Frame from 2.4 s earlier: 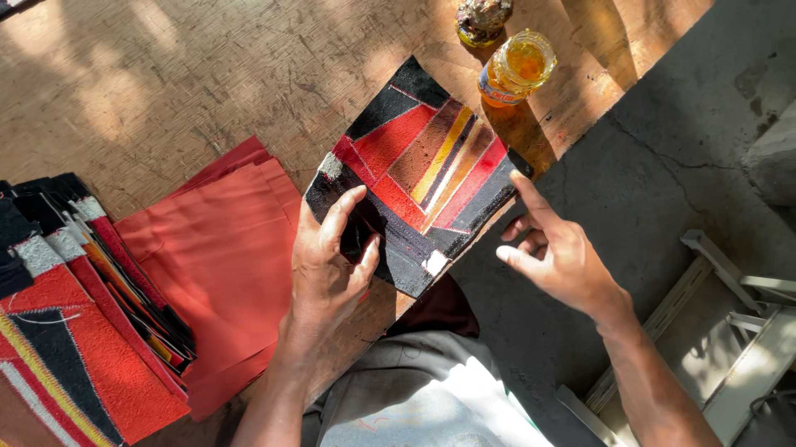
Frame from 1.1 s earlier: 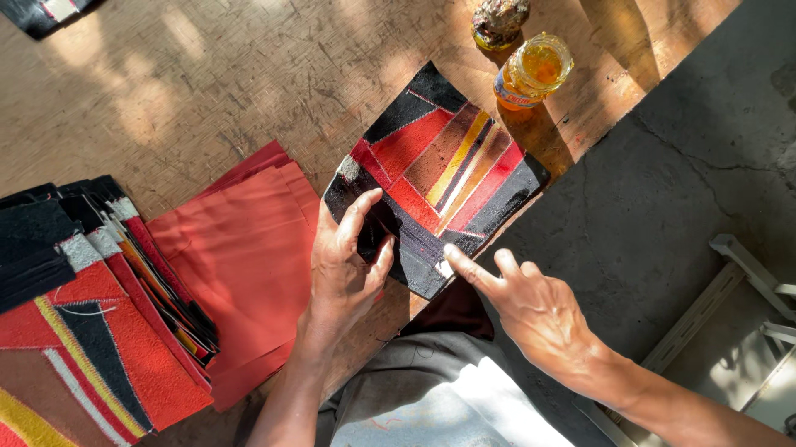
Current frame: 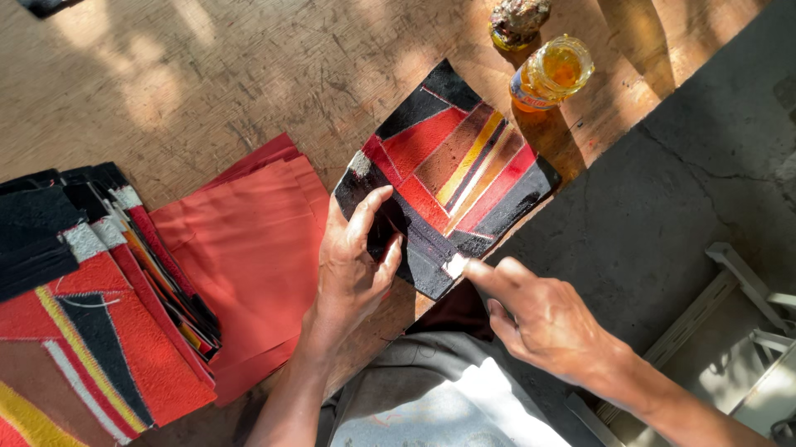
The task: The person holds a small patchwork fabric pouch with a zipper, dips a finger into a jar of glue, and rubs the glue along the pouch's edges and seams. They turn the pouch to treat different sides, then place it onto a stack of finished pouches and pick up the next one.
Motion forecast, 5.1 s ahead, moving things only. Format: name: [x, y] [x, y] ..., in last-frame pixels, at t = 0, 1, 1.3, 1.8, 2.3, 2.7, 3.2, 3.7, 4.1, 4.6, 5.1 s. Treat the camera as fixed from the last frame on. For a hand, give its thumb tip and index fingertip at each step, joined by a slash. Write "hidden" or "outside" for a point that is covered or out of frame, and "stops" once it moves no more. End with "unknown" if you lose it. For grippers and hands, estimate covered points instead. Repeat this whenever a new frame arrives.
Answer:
patchwork zipper pouch with black borders and thin yellow stripe: [443, 180] [444, 175] [445, 177] [445, 180] [446, 182] [446, 184] [447, 185] [446, 184] [449, 188] [477, 175] outside
left hand: [397, 239]/[388, 189] [400, 235]/[393, 183] [398, 235]/[390, 182] [401, 234]/[391, 183] [405, 238]/[394, 186] [402, 239]/[393, 188] [400, 237]/[391, 187] [397, 239]/[394, 187] [400, 240]/[397, 187] [397, 225]/[415, 178] unknown
right hand: [488, 309]/[453, 253] [577, 242]/[531, 190] [572, 262]/[517, 209] [563, 117]/[570, 74] [581, 226]/[582, 132] [520, 282]/[511, 196] [514, 290]/[468, 228] [571, 252]/[527, 200] [598, 224]/[568, 167] [543, 262]/[515, 223] [328, 199]/[297, 140]

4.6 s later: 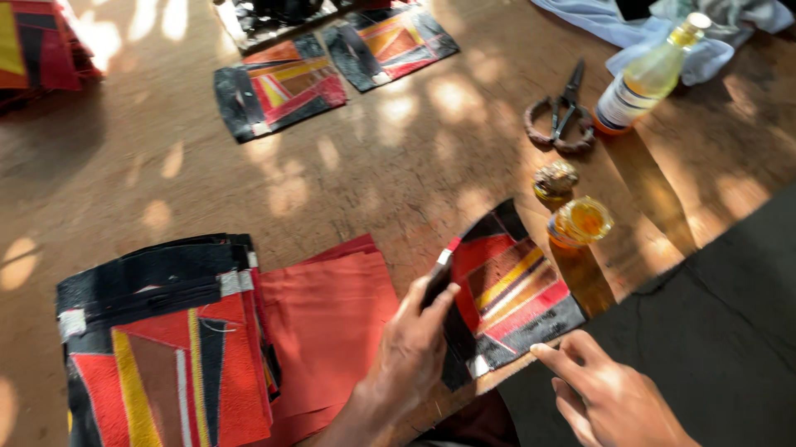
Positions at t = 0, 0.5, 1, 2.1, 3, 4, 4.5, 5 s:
patchwork zipper pouch with black borders and thin yellow stripe: [506, 292] [292, 133] [121, 176] [167, 128] stops
patchwork zipper pouch with red corner and yellow wedge: [162, 360] [162, 360] [162, 360] [162, 360] [249, 365] [405, 237] [395, 274] [399, 279]
left hand: [437, 319]/[456, 285] [121, 195]/[122, 143] [45, 180]/[36, 156] [49, 151]/[42, 133] [203, 337]/[213, 327] [385, 312]/[382, 257] [317, 290]/[357, 262] [323, 295]/[356, 271]
right hand: [566, 385]/[541, 343] [395, 286]/[386, 246] [257, 242]/[241, 208] [294, 247]/[284, 188] [319, 386]/[308, 279] [410, 317]/[470, 221] [396, 266]/[428, 196] [380, 278]/[415, 203]

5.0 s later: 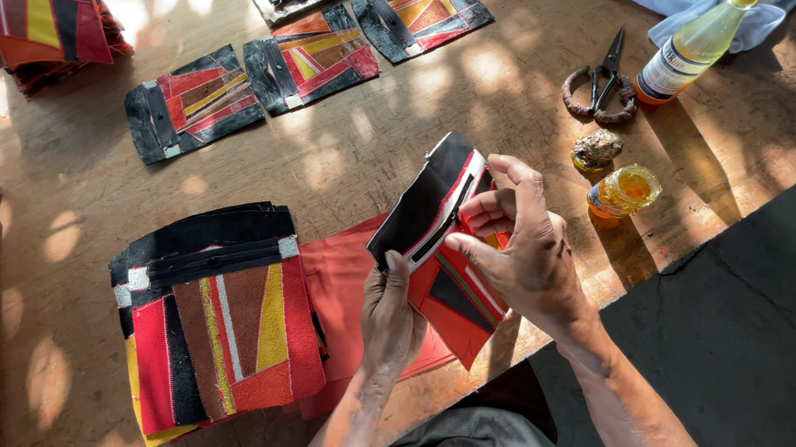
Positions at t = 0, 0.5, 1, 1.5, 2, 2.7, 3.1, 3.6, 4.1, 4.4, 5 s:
patchwork zipper pouch with red corner and yellow wedge: [450, 248] [455, 243] [452, 220] [477, 234] [486, 245] [532, 252] stops
left hand: [390, 257]/[419, 234] [401, 263]/[430, 247] [396, 251]/[418, 217] [487, 342]/[508, 262] [463, 240]/[436, 188] [512, 238]/[496, 191] [517, 241]/[501, 195] [517, 246]/[506, 200] [514, 249]/[501, 203] [510, 250]/[497, 202] [523, 262]/[501, 203]
right hand: [451, 238]/[491, 161] [464, 232]/[482, 178] [467, 258]/[507, 189] [662, 295]/[708, 240] [651, 258]/[659, 195] [657, 219]/[664, 168] [722, 230]/[761, 197] [651, 341]/[640, 278] [603, 369]/[608, 296] [558, 394]/[572, 329] [564, 391]/[538, 330]

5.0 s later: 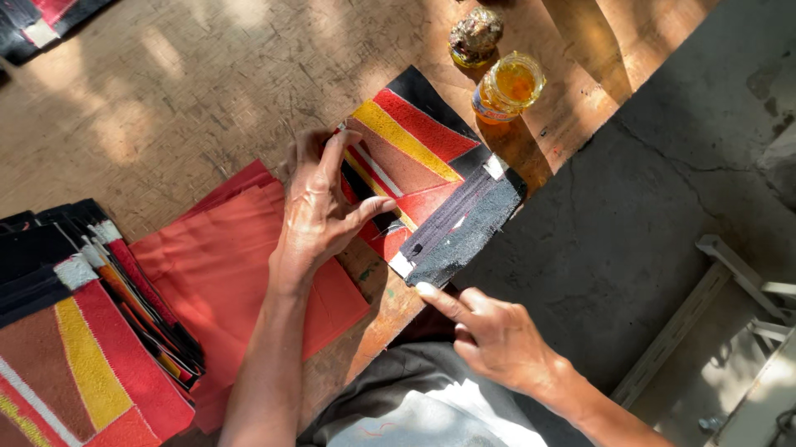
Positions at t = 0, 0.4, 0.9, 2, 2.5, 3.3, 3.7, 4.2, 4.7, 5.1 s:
right hand: [469, 321]/[433, 271] [466, 336]/[416, 291] [531, 252]/[511, 190] [559, 235]/[516, 179] [533, 259]/[494, 201] [529, 133]/[517, 65] [603, 189]/[653, 94] [486, 303]/[461, 238] [458, 313]/[420, 259] [483, 317]/[435, 275]

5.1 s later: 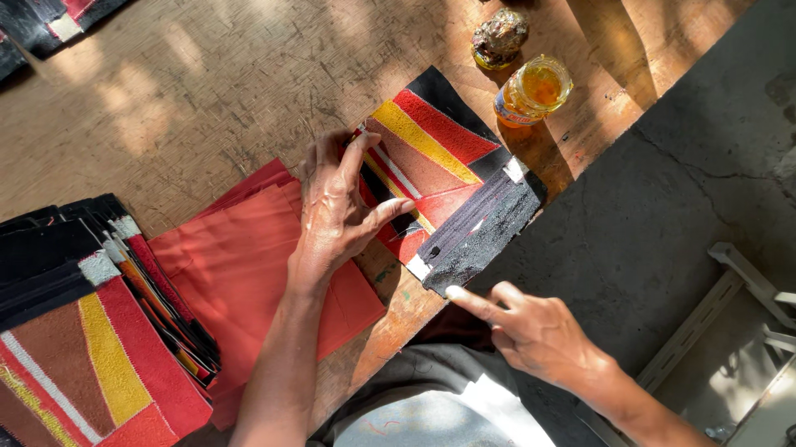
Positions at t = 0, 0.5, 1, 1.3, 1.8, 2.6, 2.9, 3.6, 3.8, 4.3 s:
patchwork zipper pouch with red corner and yellow wedge: [442, 183] [445, 182] [451, 181] [451, 181] [449, 181] [392, 193] [426, 201] [430, 209] stops
left hand: [416, 205]/[375, 138] [415, 205]/[380, 136] [422, 204]/[385, 135] [422, 203]/[385, 134] [420, 203]/[385, 137] [382, 262]/[377, 228] [408, 268]/[398, 230] [401, 264]/[393, 222] [400, 265]/[394, 224] [399, 266]/[378, 218]
right hand: [501, 323]/[456, 280] [528, 275]/[508, 223] [538, 292]/[490, 252] [531, 287]/[489, 246] [566, 244]/[534, 184] [544, 128]/[531, 94] [568, 137]/[568, 63] [557, 276]/[546, 198] [544, 290]/[527, 217] [482, 355]/[447, 297]

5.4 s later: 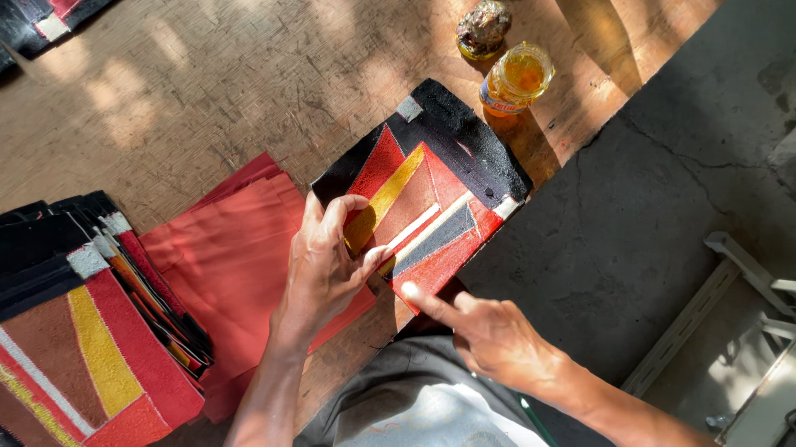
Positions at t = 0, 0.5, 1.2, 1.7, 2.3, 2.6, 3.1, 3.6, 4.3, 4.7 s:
left hand: [390, 252]/[363, 206] [383, 249]/[360, 204] [384, 248]/[359, 204] [384, 248]/[361, 204] [381, 248]/[358, 201] [381, 245]/[359, 197] [434, 213]/[425, 187] [414, 209]/[406, 173] [408, 203]/[399, 169] [410, 202]/[400, 167]
right hand: [470, 322]/[420, 272] [483, 327]/[415, 295] [489, 323]/[433, 281] [550, 249]/[505, 196] [532, 265]/[491, 204] [529, 263]/[495, 207] [548, 242]/[517, 181] [492, 305]/[444, 256] [502, 258]/[489, 225] [519, 116]/[523, 81]

